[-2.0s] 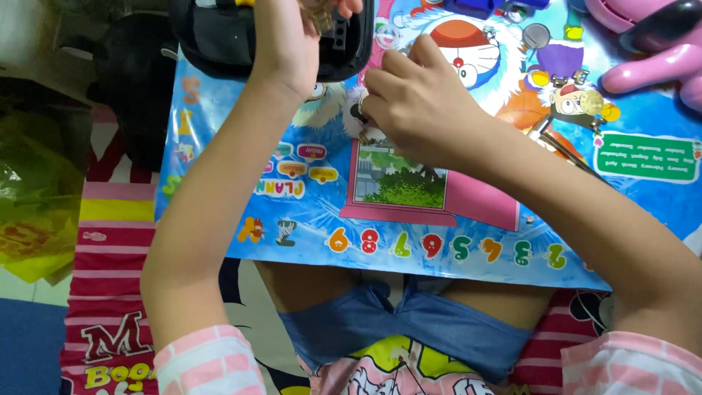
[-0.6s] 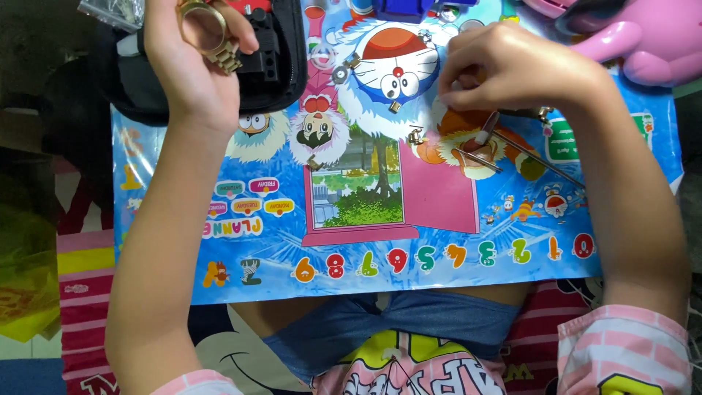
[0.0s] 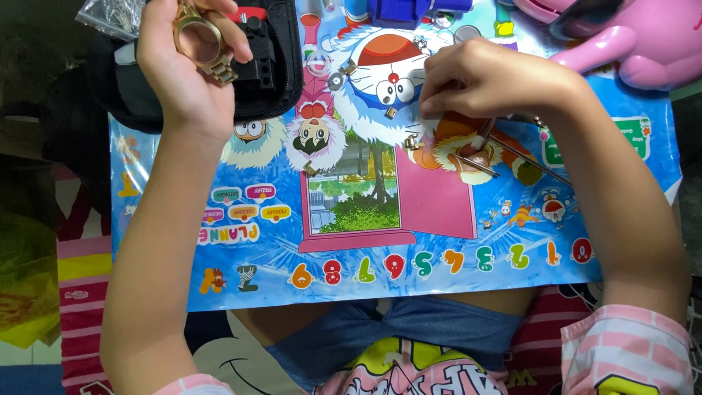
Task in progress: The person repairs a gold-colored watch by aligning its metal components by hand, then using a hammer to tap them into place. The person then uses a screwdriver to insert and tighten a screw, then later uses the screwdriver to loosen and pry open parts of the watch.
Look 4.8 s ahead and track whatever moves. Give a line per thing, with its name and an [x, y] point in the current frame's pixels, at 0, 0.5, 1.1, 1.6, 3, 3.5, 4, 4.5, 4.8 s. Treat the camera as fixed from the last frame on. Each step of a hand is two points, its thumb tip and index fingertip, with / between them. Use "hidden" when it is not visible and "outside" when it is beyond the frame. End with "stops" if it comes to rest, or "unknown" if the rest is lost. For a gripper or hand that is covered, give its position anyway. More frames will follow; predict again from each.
gold watch case with band: [204, 44] [215, 35] [383, 125] [436, 133] [441, 183] [446, 176] [433, 181] [439, 184] [441, 184]
thin metal screwdriver pin tool: [476, 165] [476, 165] [476, 165] [476, 165] [476, 165] [476, 165] [477, 203] [471, 204] [468, 202]
left hand: outside outside [374, 115]/[448, 82] [439, 142]/[455, 144] [432, 180]/[447, 181] [438, 171]/[451, 175] [427, 169]/[445, 176] [436, 170]/[450, 177] [439, 172]/[452, 177]
right hand: [434, 105]/[431, 105] [424, 115]/[412, 105] [387, 165]/[374, 147] [430, 183]/[453, 168] [571, 183]/[573, 176] [482, 201]/[459, 166] [459, 183]/[469, 180] [484, 209]/[479, 198] [488, 223]/[477, 199]

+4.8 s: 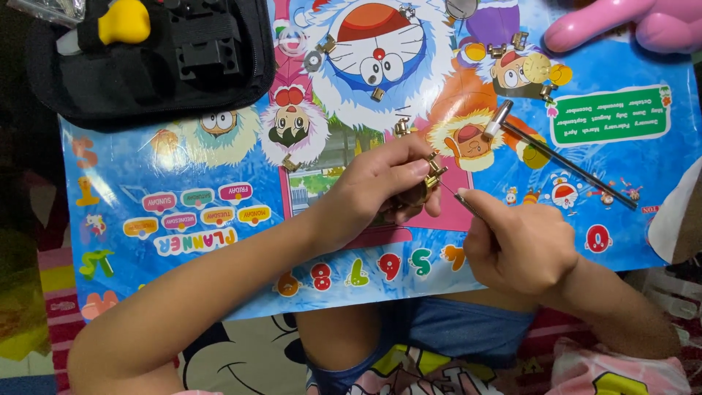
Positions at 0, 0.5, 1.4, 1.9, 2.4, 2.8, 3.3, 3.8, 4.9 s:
gold watch case with band: [423, 181] [423, 180] [418, 185] [416, 186] [418, 198] [419, 200] [423, 200] [423, 216] [358, 146]
thin metal screwdriver pin tool: [457, 196] [452, 198] [448, 201] [450, 205] [449, 220] [448, 214] [474, 170] [430, 198] [430, 198]
left hand: [420, 168]/[436, 172] [417, 167]/[434, 174] [416, 174]/[428, 186] [425, 195]/[435, 191] [430, 207]/[433, 214] [436, 214]/[437, 215] [444, 216]/[435, 208] [445, 228]/[437, 216] [368, 137]/[375, 146]
right hand: [481, 216]/[469, 191] [475, 210]/[462, 194] [474, 210]/[458, 195] [460, 217]/[450, 223] [450, 214]/[462, 210] [449, 218]/[451, 212] [485, 169]/[489, 163] [448, 208]/[447, 203] [400, 100]/[393, 83]

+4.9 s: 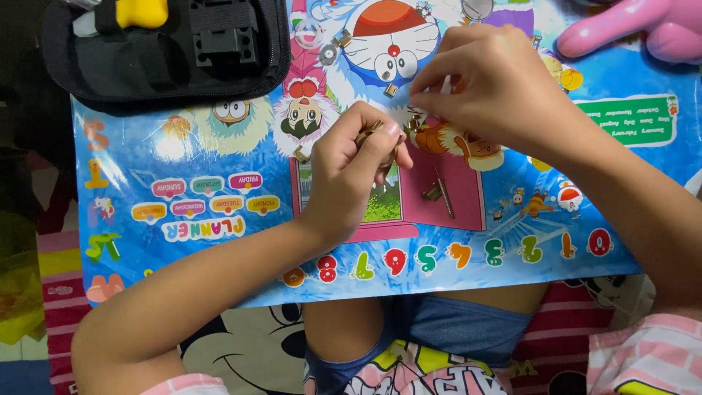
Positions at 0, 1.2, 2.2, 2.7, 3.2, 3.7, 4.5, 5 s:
gold watch case with band: [378, 140] [475, 118] [475, 141] [472, 146] [446, 140] [398, 109] [403, 109] [432, 141]
thin metal screwdriver pin tool: [444, 192] [444, 192] [444, 192] [444, 192] [444, 192] [443, 179] [433, 187] [455, 168]
left hand: [390, 131]/[396, 142] [426, 156]/[443, 123] [446, 180]/[456, 151] [451, 187]/[456, 159] [454, 174]/[455, 162] [403, 132]/[411, 120] [402, 127]/[418, 120] [418, 142]/[441, 151]
right hand: [420, 97]/[414, 80] [494, 118]/[496, 105] [487, 133]/[486, 113] [480, 132]/[473, 118] [453, 129]/[443, 98] [460, 185]/[464, 179] [469, 197]/[417, 180] [466, 164]/[469, 158]

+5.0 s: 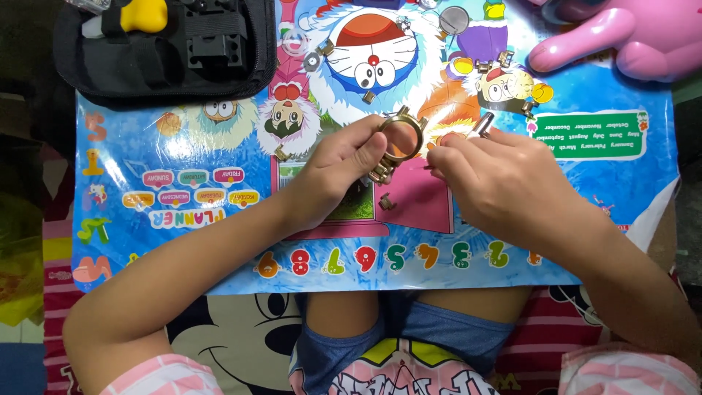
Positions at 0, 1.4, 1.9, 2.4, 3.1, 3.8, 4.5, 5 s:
gold watch case with band: [400, 138] [398, 142] [397, 145] [400, 148] [399, 148] [400, 151] [414, 140] [422, 146]
thin metal screwdriver pin tool: [429, 168] [409, 176] [407, 176] [405, 179] [402, 178] [404, 181] [407, 168] [409, 172]
left hand: [384, 138]/[411, 149] [383, 140]/[412, 153] [382, 143]/[409, 154] [386, 141]/[414, 142] [384, 140]/[414, 129] [382, 142]/[415, 128] [403, 159]/[421, 106] [399, 173]/[400, 157]
right hand: [438, 164]/[440, 158] [429, 175]/[425, 168] [419, 178]/[418, 163] [422, 182]/[429, 190] [410, 182]/[414, 200] [418, 167]/[429, 171] [424, 159]/[404, 159] [426, 166]/[413, 163]

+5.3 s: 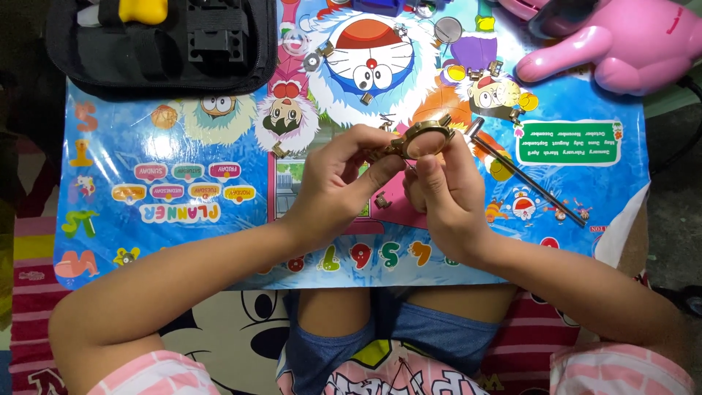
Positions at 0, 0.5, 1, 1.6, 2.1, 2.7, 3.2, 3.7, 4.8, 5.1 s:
gold watch case with band: [423, 140] [424, 141] [424, 138] [426, 136] [425, 136] [425, 153] [401, 157] [449, 143] [410, 128] [417, 126]
left hand: [402, 168]/[404, 148] [393, 166]/[401, 150] [397, 161]/[404, 150] [397, 152]/[410, 145] [394, 146]/[413, 131] [414, 185]/[431, 121] [390, 156]/[404, 157] [426, 215]/[450, 104] [404, 143]/[403, 132] [401, 133]/[414, 137]
right hand: [426, 161]/[414, 158] [425, 162]/[412, 156] [426, 158]/[416, 153] [434, 153]/[413, 149] [432, 154]/[413, 151] [434, 168]/[409, 166] [416, 169]/[394, 167] [453, 164]/[437, 149] [410, 158]/[400, 150] [409, 153]/[388, 164]

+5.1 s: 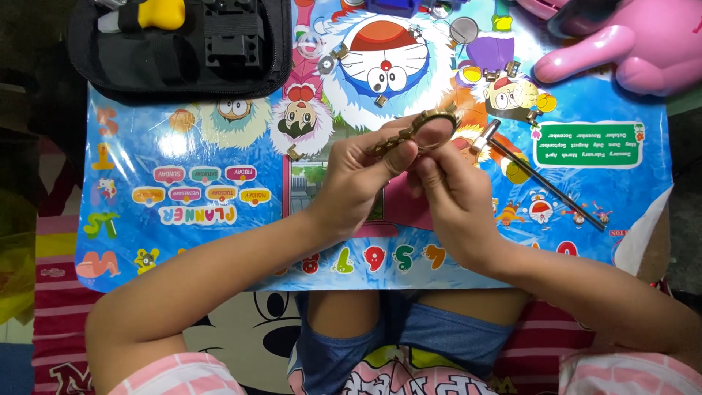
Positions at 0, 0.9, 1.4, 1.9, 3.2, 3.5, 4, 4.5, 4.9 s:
gold watch case with band: [433, 131] [444, 111] [456, 105] [440, 94] [439, 96] [440, 99] [443, 104] [453, 115] [443, 111]
thin metal screwdriver pin tool: hidden hidden [434, 142] [447, 130] [440, 137] [436, 138] [441, 133] [439, 141] [436, 140]
left hand: [417, 138]/[430, 142] [422, 127]/[445, 127] [433, 120]/[460, 113] [437, 119]/[447, 105] [418, 109]/[436, 116] [422, 112]/[435, 123] [430, 122]/[440, 122] [437, 128]/[444, 132] [426, 128]/[434, 140]
right hand: [424, 157]/[402, 168] [442, 142]/[432, 159] [454, 151]/[458, 127] [453, 138]/[433, 151] [453, 147]/[437, 138] [445, 150]/[428, 152] [454, 143]/[440, 152] [453, 145]/[440, 164] [439, 148]/[440, 159]

